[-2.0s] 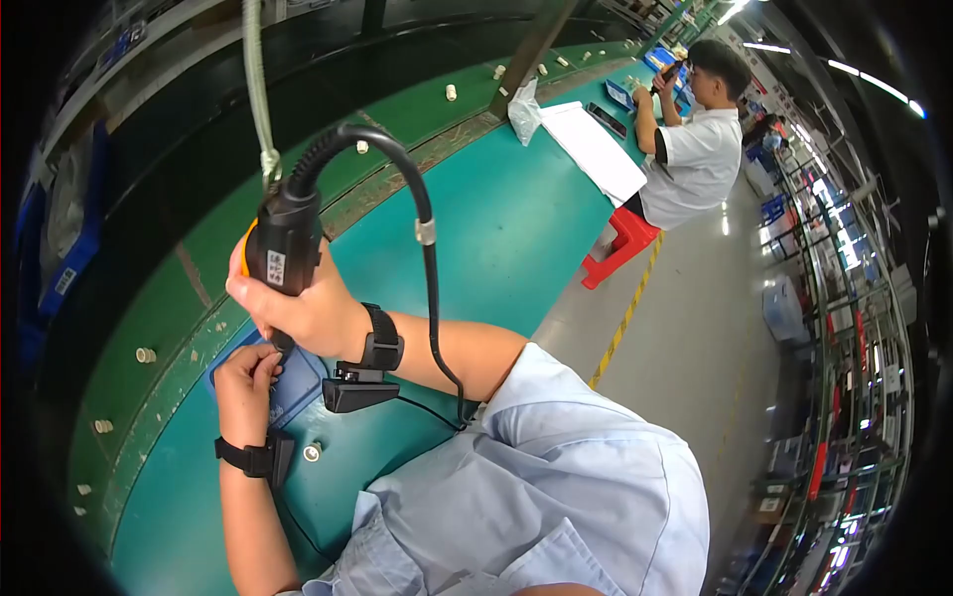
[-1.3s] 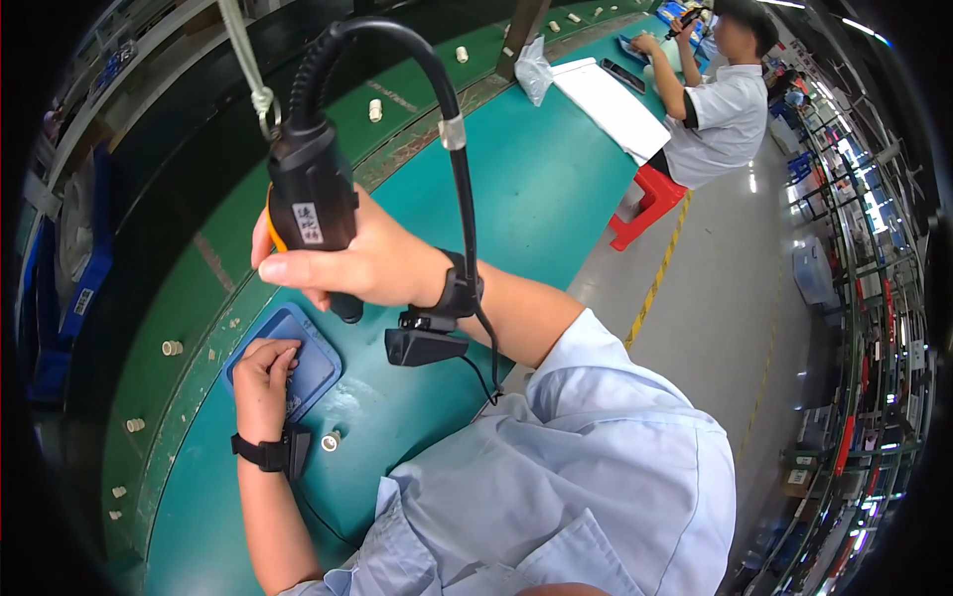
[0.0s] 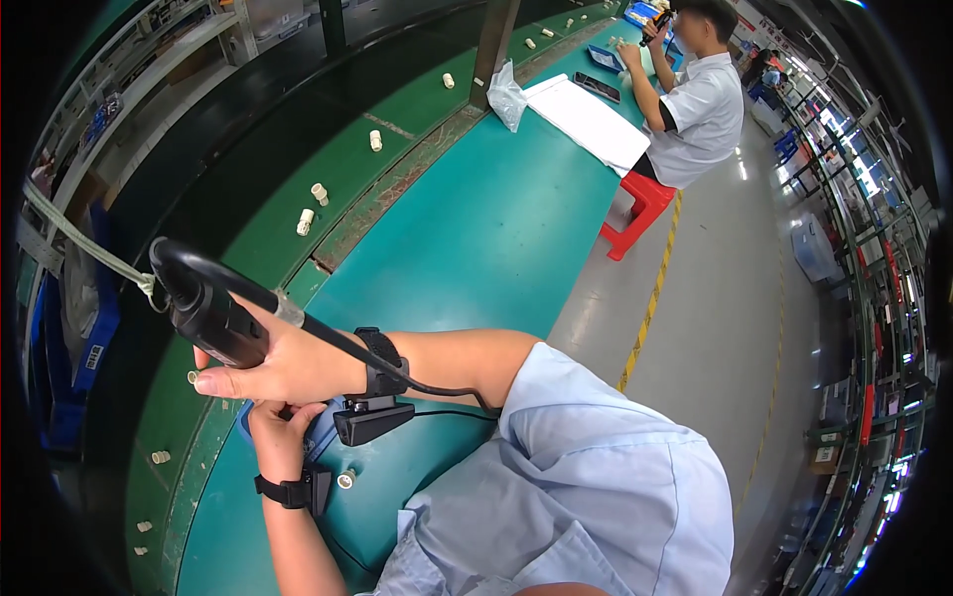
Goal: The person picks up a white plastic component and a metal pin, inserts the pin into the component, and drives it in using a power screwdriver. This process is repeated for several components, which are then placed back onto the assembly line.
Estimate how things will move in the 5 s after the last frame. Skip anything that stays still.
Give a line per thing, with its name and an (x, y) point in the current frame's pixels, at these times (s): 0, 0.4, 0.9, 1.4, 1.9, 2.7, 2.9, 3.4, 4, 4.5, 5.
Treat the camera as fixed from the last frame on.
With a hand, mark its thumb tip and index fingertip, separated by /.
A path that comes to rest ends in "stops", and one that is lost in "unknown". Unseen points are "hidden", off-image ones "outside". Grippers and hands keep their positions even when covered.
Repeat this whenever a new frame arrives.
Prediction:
black and orange power screwdriver: (223, 325) (240, 317) (234, 324) (228, 347) (307, 429) (287, 517) (291, 519) (316, 456) (386, 367) (277, 393) (289, 393)
white plastic component: (345, 478) (345, 478) (345, 478) (345, 478) (345, 478) (359, 463) (363, 462) (285, 466) (205, 349) stops
white plastic component: hidden hidden hidden hidden hidden hidden hidden (168, 429) (178, 402) (245, 444) (351, 487)
left hand: (312, 407)/(306, 408) (303, 405)/(296, 403) (286, 422)/(279, 424) (320, 465)/(287, 439) (368, 486)/(334, 458) (373, 469)/(357, 459) (373, 467)/(359, 459) (306, 472)/(287, 462) (174, 387)/(161, 380) (188, 402)/(187, 395) (386, 474)/(369, 462)
right hand: (211, 399)/(193, 327) (213, 388)/(215, 363) (213, 397)/(217, 371) (214, 420)/(214, 385) (294, 396)/(263, 413) (281, 535)/(278, 488) (287, 537)/(288, 494) (345, 495)/(305, 437) (400, 389)/(377, 344) (253, 381)/(243, 360) (269, 396)/(259, 386)

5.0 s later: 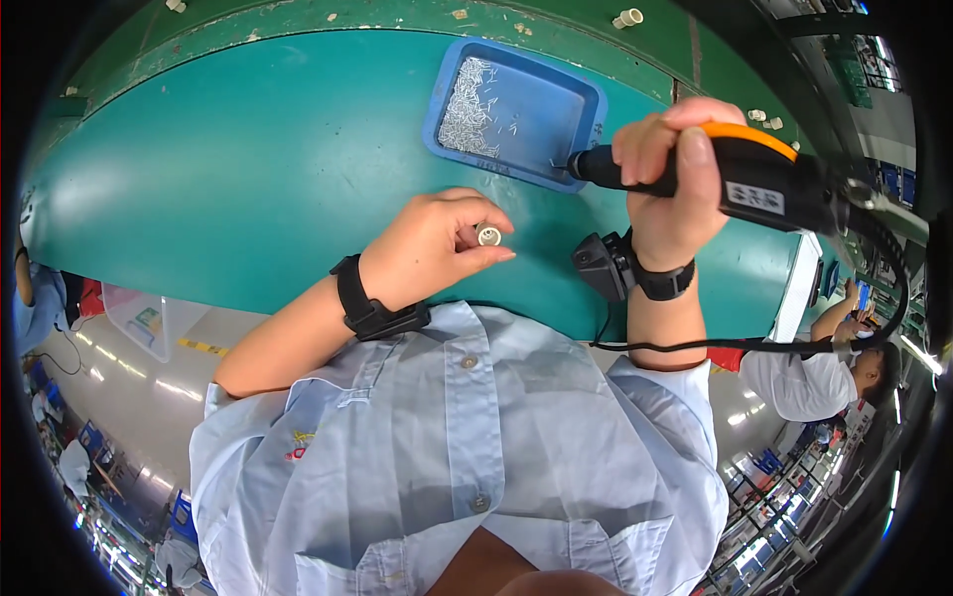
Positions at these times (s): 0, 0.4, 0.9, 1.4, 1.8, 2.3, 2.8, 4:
black and orange power screwdriver: (712, 173) (731, 302) (710, 331) (674, 265) (637, 251) (663, 282) (652, 129) (680, 276)
white plastic component: (488, 235) (481, 233) (481, 233) (489, 215) (497, 221) (502, 228) (500, 238) (488, 224)
left hand: (504, 260)/(505, 231) (512, 243)/(527, 206) (515, 258)/(513, 233) (505, 243)/(504, 208) (511, 238)/(509, 208) (516, 249)/(519, 220) (500, 224)/(502, 188) (501, 237)/(506, 204)
right hand: (694, 138)/(673, 107) (811, 354)/(777, 268) (783, 447)/(781, 354) (739, 265)/(683, 179) (607, 228)/(592, 173) (739, 327)/(682, 245) (673, 90)/(623, 60) (760, 322)/(701, 217)

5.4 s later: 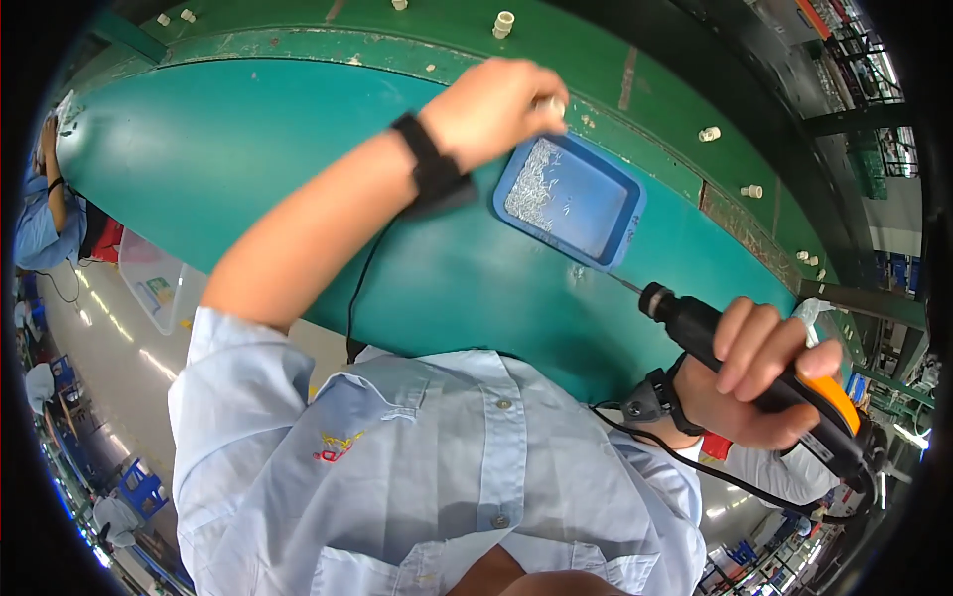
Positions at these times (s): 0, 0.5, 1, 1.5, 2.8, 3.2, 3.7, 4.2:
black and orange power screwdriver: (767, 375) (767, 352) (723, 249) (723, 262) (657, 311) (652, 306) (696, 225) (727, 272)
white plastic component: (552, 107) (704, 129) stops
white plastic component: (503, 24) (509, 24) (517, 252) (518, 291) (526, 282) (528, 287) (526, 290) (520, 286)
left hand: (559, 124)/(558, 106) (522, 13)/outside (527, 282)/(534, 256) (522, 312)/(533, 282) (531, 299)/(536, 276) (533, 304)/(540, 279) (532, 312)/(539, 286) (565, 232)/(574, 215)
right hand: (808, 439)/(810, 368) (802, 375)/(788, 317) (750, 230)/(721, 187) (764, 242)/(743, 202) (680, 298)/(650, 246) (632, 288)/(616, 250) (727, 202)/(706, 171) (764, 259)/(739, 211)

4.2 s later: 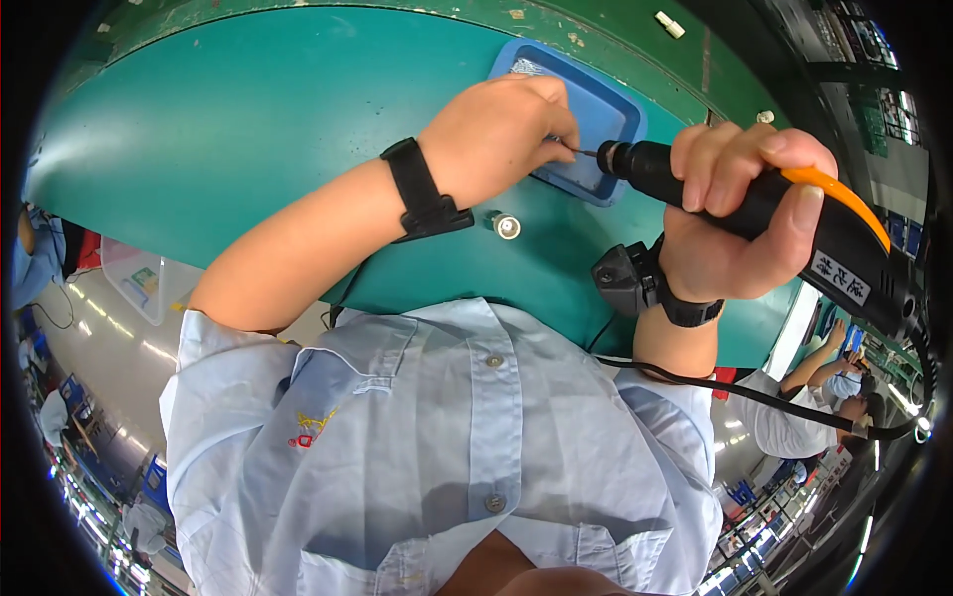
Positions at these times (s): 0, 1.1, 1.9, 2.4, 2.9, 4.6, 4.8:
black and orange power screwdriver: (767, 212) (786, 329) (684, 268) (662, 243) (858, 251) (767, 104) (776, 114)
white plastic component: (506, 226) (506, 226) (516, 216) (515, 221) outside outside outside
left hand: (559, 157)/(569, 137) (557, 245)/(559, 222) (516, 233)/(524, 209) (520, 234)/(531, 212) outside (573, 88)/(578, 72) (560, 83)/(559, 73)
right hand: (811, 203)/(780, 140) (845, 419)/(841, 301) (697, 264)/(651, 189) (647, 250)/(632, 195) (900, 268)/(892, 207) (787, 62)/(771, 60) (808, 71)/(789, 69)

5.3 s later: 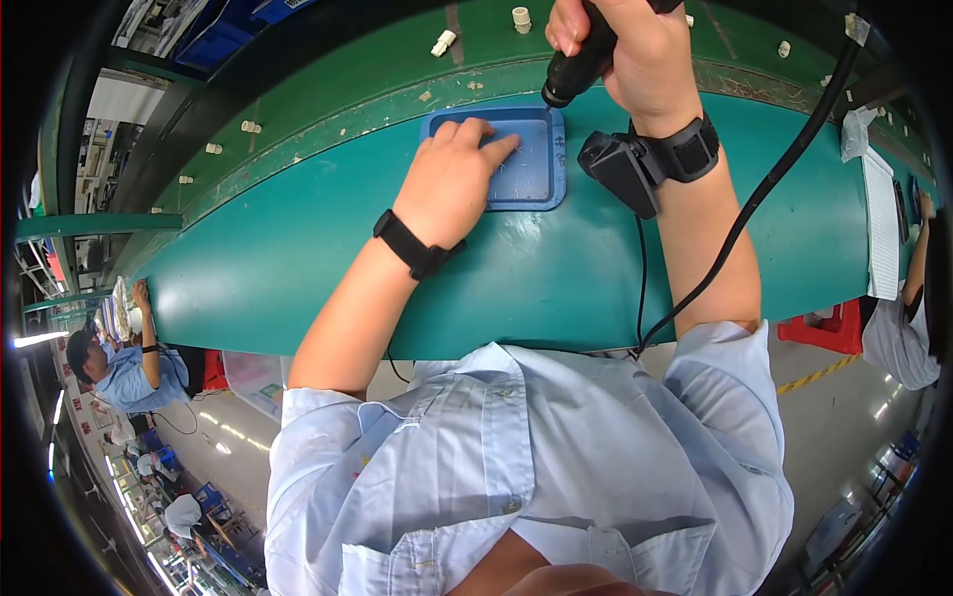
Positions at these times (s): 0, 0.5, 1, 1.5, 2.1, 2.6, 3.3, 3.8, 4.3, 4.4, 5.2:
black and orange power screwdriver: (603, 27) (617, 19) outside (710, 9) (663, 10) (644, 34) (616, 166) (630, 137) (611, 101) (602, 89) (439, 362)
white plastic component: (250, 127) (250, 127) (250, 127) (290, 101) (453, 223) (500, 251) (490, 255) (461, 274) stops
left hand: (488, 164)/(509, 143) (436, 162)/(439, 144) (269, 130)/(244, 134) (288, 100)/(284, 98) (482, 241)/(467, 215) (522, 266)/(509, 251) (519, 276)/(508, 238) (487, 306)/(466, 247) (423, 248)/(418, 218) (429, 241)/(425, 213) (484, 281)/(486, 268)
right hand: outside outside outside outside outside outside (650, 148)/(597, 46) (612, 117)/(580, 43) (562, 52)/(548, 51) (553, 49)/(542, 48) (476, 497)/(416, 349)

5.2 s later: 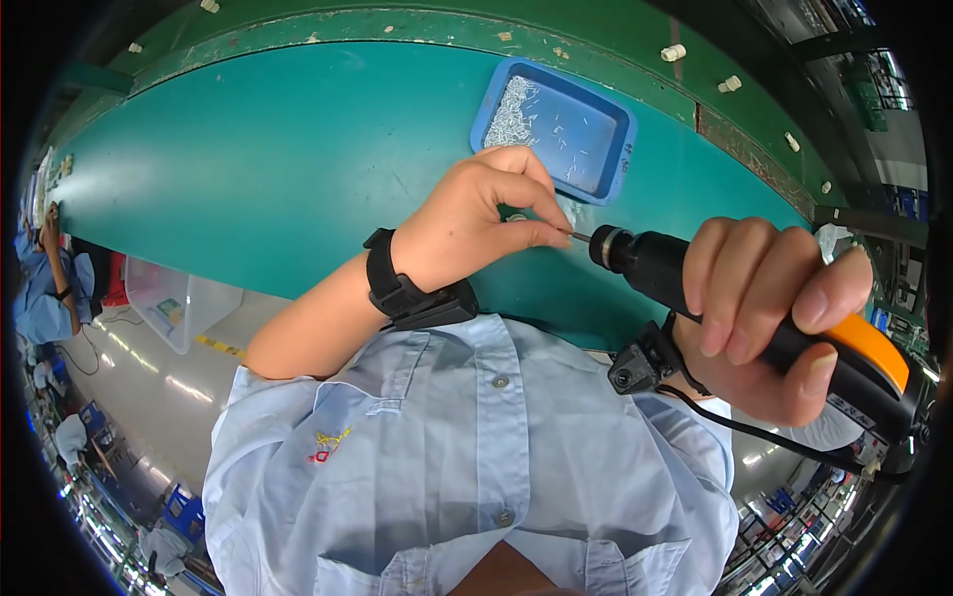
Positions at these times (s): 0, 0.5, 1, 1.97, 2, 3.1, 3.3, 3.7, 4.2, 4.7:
black and orange power screwdriver: (767, 320) (760, 312) (740, 292) (785, 274) (780, 271) (726, 240) (736, 256) (716, 250) (720, 253) (666, 206)
left hand: (550, 240)/(563, 229) (580, 248)/(575, 228) (585, 232)/(570, 213) (564, 249)/(558, 189) (550, 243)/(546, 183) (544, 233)/(546, 207) (546, 238)/(548, 223) (546, 246)/(542, 232) (545, 238)/(546, 216) (536, 230)/(539, 207)
right hand: (816, 380)/(817, 314) (834, 335)/(819, 281) (838, 289)/(810, 230) (815, 282)/(777, 198) (820, 283)/(775, 192) (849, 319)/(773, 199) (853, 355)/(789, 220) (832, 336)/(755, 197) (826, 340)/(746, 202) (742, 211)/(649, 142)

